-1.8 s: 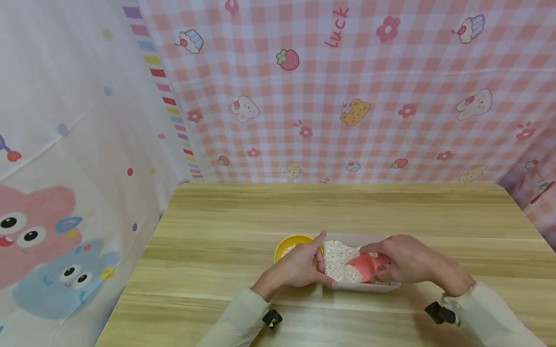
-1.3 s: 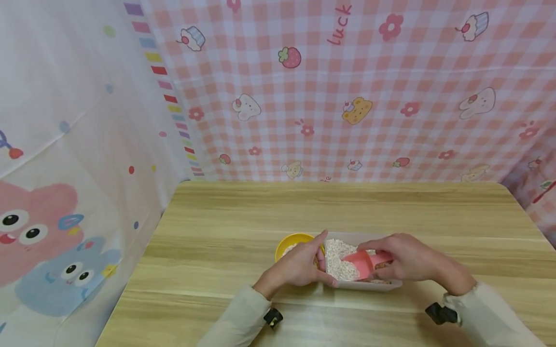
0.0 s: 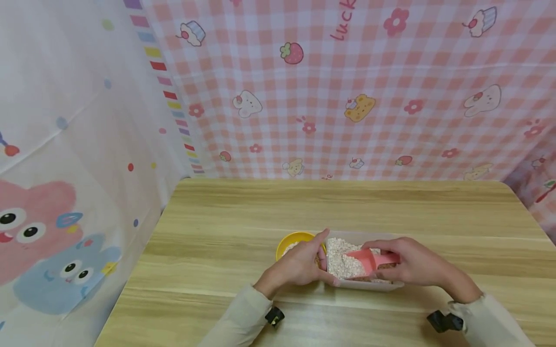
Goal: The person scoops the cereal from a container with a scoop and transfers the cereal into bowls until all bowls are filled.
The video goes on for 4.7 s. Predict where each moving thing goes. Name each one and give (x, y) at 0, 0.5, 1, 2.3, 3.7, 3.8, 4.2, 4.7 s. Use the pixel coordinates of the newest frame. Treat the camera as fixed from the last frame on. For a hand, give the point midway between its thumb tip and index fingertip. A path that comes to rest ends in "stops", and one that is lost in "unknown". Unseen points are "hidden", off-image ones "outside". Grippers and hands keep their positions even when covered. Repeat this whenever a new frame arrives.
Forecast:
pink plastic scoop: (362, 262) (363, 259) (362, 256) (360, 255) (362, 254) (362, 253) (363, 252) (363, 243)
left hand: (331, 250) (330, 250) (330, 249) (290, 242) (297, 250) unknown
right hand: (361, 257) (363, 254) (363, 252) (363, 250) (364, 249) (364, 248) (367, 247) (368, 240)

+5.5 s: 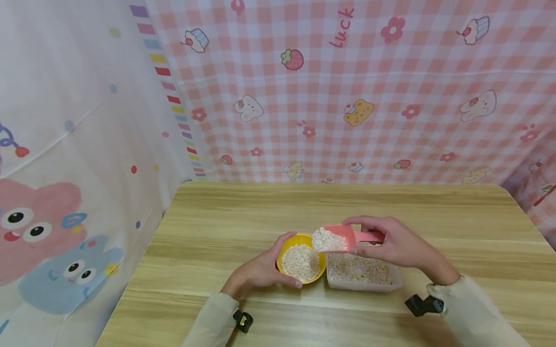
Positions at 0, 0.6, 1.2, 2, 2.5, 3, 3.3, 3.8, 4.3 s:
pink plastic scoop: (340, 238) (324, 240) (327, 242) (330, 242) (330, 242) (330, 243) (330, 242) (329, 244) (323, 253)
right hand: (344, 235) (328, 237) (328, 238) (331, 237) (332, 238) (330, 240) (329, 240) (327, 243) (323, 252)

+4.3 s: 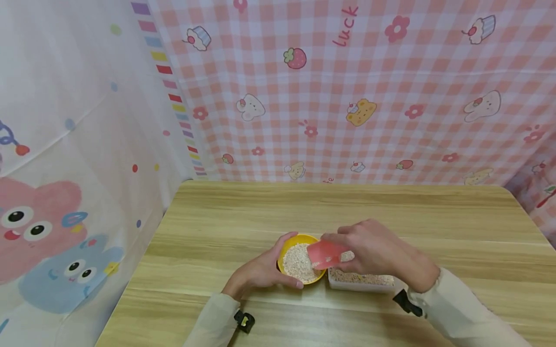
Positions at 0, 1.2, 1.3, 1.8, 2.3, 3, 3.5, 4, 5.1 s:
pink plastic scoop: (325, 254) (358, 243) (364, 244) (375, 252) (376, 254) (375, 255) (373, 255) (371, 255) (364, 265)
right hand: (324, 252) (361, 242) (366, 244) (375, 251) (374, 253) (373, 252) (372, 252) (370, 251) (361, 257)

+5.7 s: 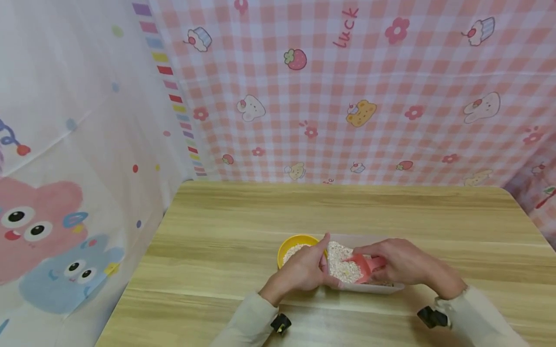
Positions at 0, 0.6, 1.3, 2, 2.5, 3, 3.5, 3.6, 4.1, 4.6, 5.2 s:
pink plastic scoop: (361, 267) (362, 266) (362, 264) (360, 258) (359, 253) (357, 253) stops
left hand: (332, 253) (331, 252) (332, 253) (331, 253) (331, 252) (332, 253) (332, 253) (332, 252) (328, 247) (304, 237) (287, 243)
right hand: (355, 261) (359, 260) (362, 257) (362, 251) stops

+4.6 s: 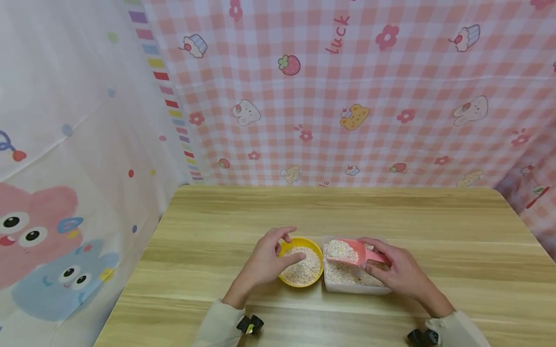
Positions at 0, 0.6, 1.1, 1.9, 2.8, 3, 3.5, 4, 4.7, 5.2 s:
pink plastic scoop: (351, 252) (351, 252) (352, 252) (354, 249) (348, 243) (340, 245) (329, 246) (322, 252) (322, 255) (314, 260)
left hand: (300, 239) (283, 246) (291, 252) (293, 255) stops
right hand: (354, 250) (355, 249) (355, 250) (358, 247) (353, 241) (344, 242) (334, 243) (324, 247) (324, 250) (315, 255)

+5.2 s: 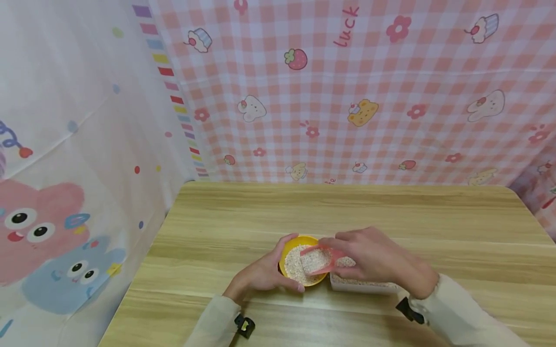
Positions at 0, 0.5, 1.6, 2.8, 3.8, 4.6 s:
pink plastic scoop: (320, 259) (308, 260) (315, 242) (359, 245) (377, 269) (365, 269)
right hand: (321, 255) (309, 255) (316, 239) (360, 242) (376, 265) (362, 265)

